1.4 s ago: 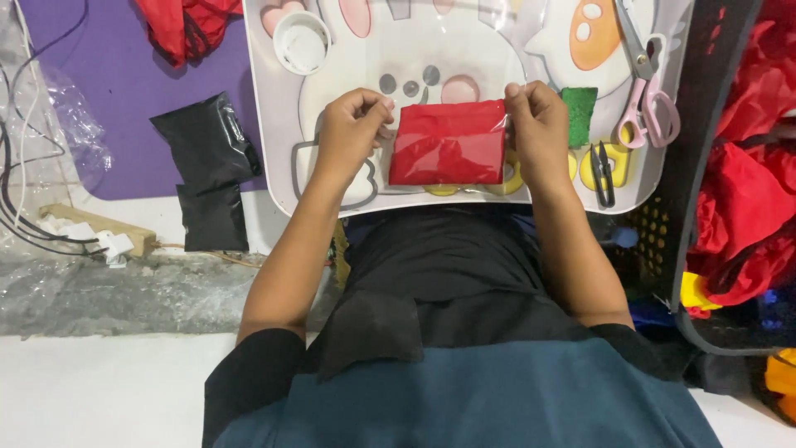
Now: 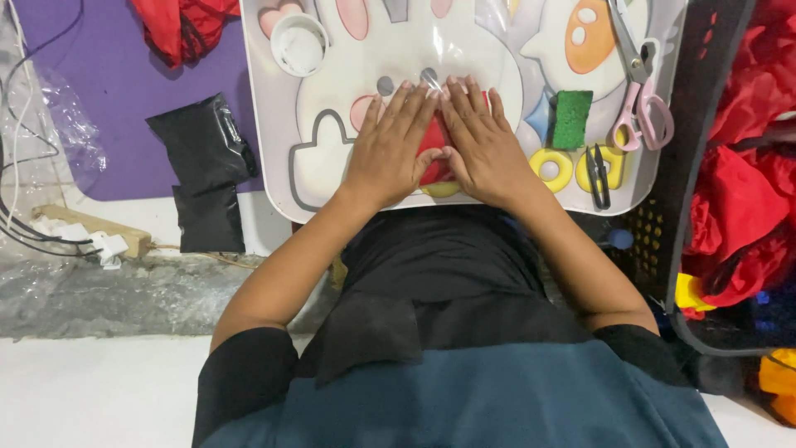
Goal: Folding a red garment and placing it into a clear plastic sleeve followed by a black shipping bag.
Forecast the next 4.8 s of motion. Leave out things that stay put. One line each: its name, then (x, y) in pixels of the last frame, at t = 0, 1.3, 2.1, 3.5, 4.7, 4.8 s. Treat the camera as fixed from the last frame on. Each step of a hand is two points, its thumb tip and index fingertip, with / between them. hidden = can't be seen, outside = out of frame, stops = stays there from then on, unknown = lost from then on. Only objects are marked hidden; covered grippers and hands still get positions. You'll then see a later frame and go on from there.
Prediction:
red garment in clear plastic sleeve: (435, 141) (432, 147) (444, 150) (441, 58) stops
left hand: (445, 150)/(435, 95) (443, 152)/(436, 99) (354, 158)/(401, 116) (392, 69)/(385, 55) (433, 39)/outside (433, 39)/outside
right hand: (445, 147)/(441, 97) (440, 153)/(441, 101) (480, 182)/(463, 129) (478, 59)/(512, 14) (436, 66)/(448, 12) (435, 66)/(448, 11)

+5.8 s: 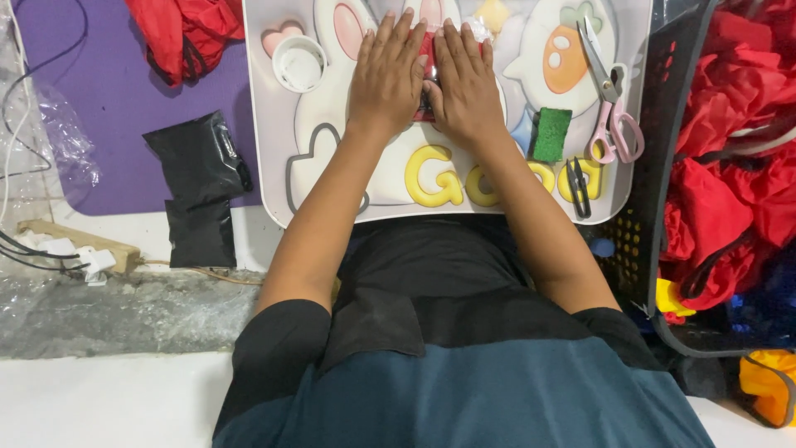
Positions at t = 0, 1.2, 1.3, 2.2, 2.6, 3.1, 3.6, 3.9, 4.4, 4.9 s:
red garment in clear plastic sleeve: (428, 75) (428, 74) (427, 74) (427, 73) (429, 67) (439, 60) (445, 29) (446, 13) stops
left hand: (422, 58)/(423, 22) (421, 57)/(422, 21) (421, 58)/(423, 21) (422, 55)/(422, 19) (421, 54)/(421, 15) (417, 62)/(420, 11) (426, 44)/(425, 12) (428, 37)/outside (425, 39)/(421, 3) (423, 36)/(422, 3)
right hand: (426, 80)/(436, 34) (426, 80)/(435, 34) (425, 80)/(435, 33) (426, 80)/(434, 35) (426, 78)/(436, 30) (456, 43)/outside unknown

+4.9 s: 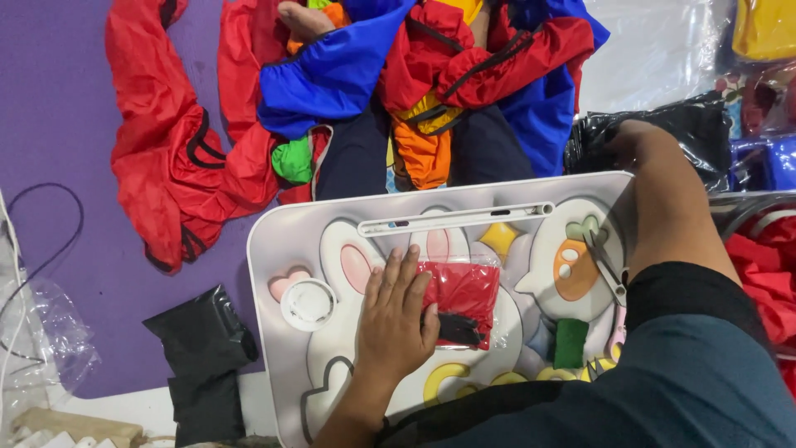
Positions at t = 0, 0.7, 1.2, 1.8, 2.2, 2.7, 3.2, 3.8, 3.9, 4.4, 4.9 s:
red garment in clear plastic sleeve: (453, 304) (456, 309) (459, 333) (461, 390) (463, 430) (462, 378) (455, 379) (456, 412) (455, 410) (459, 415) outside
black plastic shipping bag: (672, 134) (694, 139) (680, 123) (376, 306) (290, 377) (270, 379) (281, 386) (280, 390) (281, 389) (293, 394) (301, 409)
left hand: (433, 307)/(429, 272) (437, 311)/(433, 279) (440, 328)/(437, 313) (374, 385)/(389, 355) (318, 420)/(308, 400) (295, 430)/(270, 409) (298, 436)/(265, 416) (310, 432)/(275, 412) (309, 429)/(276, 408) (311, 434)/(277, 412) (318, 439)/(286, 419)
right hand: (598, 153)/(612, 158) (671, 104)/(683, 99) (705, 57)/(703, 54) outside/(404, 427) (478, 404)/(475, 389) (476, 379)/(477, 331) (470, 390)/(503, 382) (474, 394)/(509, 365) (464, 394)/(469, 354) (477, 430)/(485, 380) outside/(502, 417)

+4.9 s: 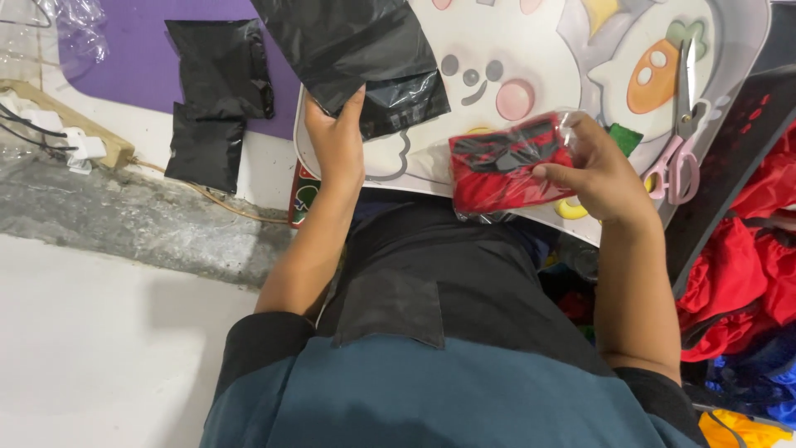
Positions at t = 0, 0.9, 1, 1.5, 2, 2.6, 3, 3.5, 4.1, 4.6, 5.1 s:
red garment in clear plastic sleeve: (512, 164) (461, 122) (460, 120) (467, 113) (466, 122) hidden hidden hidden hidden hidden hidden
black plastic shipping bag: (354, 44) (364, 44) (365, 46) (366, 61) (378, 57) (435, 65) (459, 57) (497, 70) (475, 193) (457, 99) (553, 87)
left hand: (361, 83)/(331, 60) (393, 115)/(383, 92) (396, 117)/(386, 90) (414, 128)/(400, 104) (420, 106)/(410, 87) (485, 145)/(485, 126) (470, 121)/(467, 90) (502, 157)/(507, 120) (419, 188)/(430, 141) (398, 122)/(384, 87) (432, 149)/(461, 130)
right hand: (535, 167)/(548, 134) (493, 128)/(505, 115) (492, 126)/(509, 113) (485, 121)/(512, 107) (472, 121)/(492, 99) (495, 116)/(497, 89) (491, 115)/(489, 90) (524, 163)/(522, 148) (515, 173)/(511, 155) (622, 155)/(633, 129) (558, 125)/(589, 87)

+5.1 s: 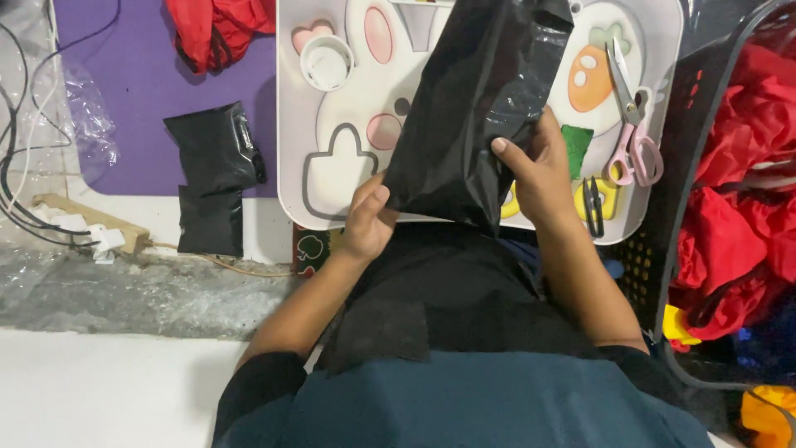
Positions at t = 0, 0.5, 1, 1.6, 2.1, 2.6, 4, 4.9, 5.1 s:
black plastic shipping bag: (479, 106) (470, 112) (466, 111) (462, 108) (460, 108) (459, 110) (457, 110) (463, 126) (465, 127)
left hand: (388, 179)/(411, 158) (439, 176)/(452, 141) (465, 150)/(475, 104) (462, 148)/(468, 100) (460, 148)/(465, 100) (457, 149)/(465, 103) (458, 149)/(464, 104) (442, 145)/(461, 125) (400, 130)/(439, 124)
right hand: (494, 136)/(512, 99) (484, 153)/(512, 118) (468, 143)/(480, 99) (465, 144)/(472, 103) (462, 144)/(470, 103) (461, 145)/(469, 103) (461, 151)/(467, 107) (497, 180)/(478, 162) (502, 177)/(483, 163)

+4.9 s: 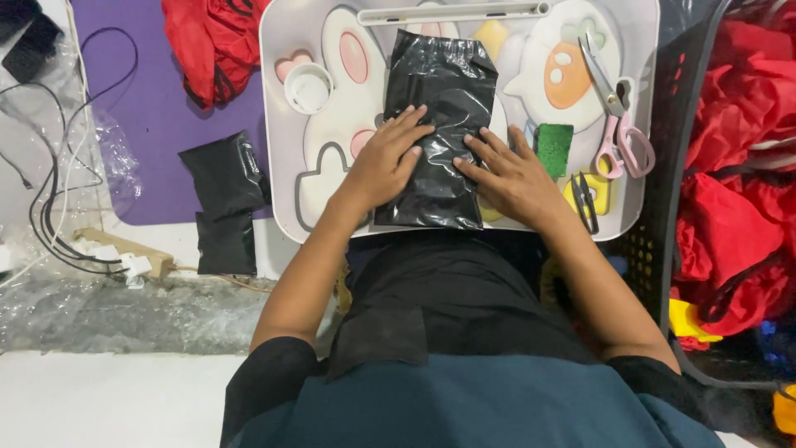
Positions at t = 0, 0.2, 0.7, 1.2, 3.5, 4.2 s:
black plastic shipping bag: (437, 131) (437, 132) (439, 94) (440, 60) (438, 58) (437, 53)
left hand: (417, 151)/(433, 130) (375, 141)/(409, 131) (398, 116)/(394, 121) (400, 77)/(384, 63) unknown
right hand: (478, 181)/(455, 164) (482, 176)/(459, 165) (480, 134)/(483, 98) (478, 104)/(490, 103) (442, 50)/(456, 10) (441, 50)/(456, 7)

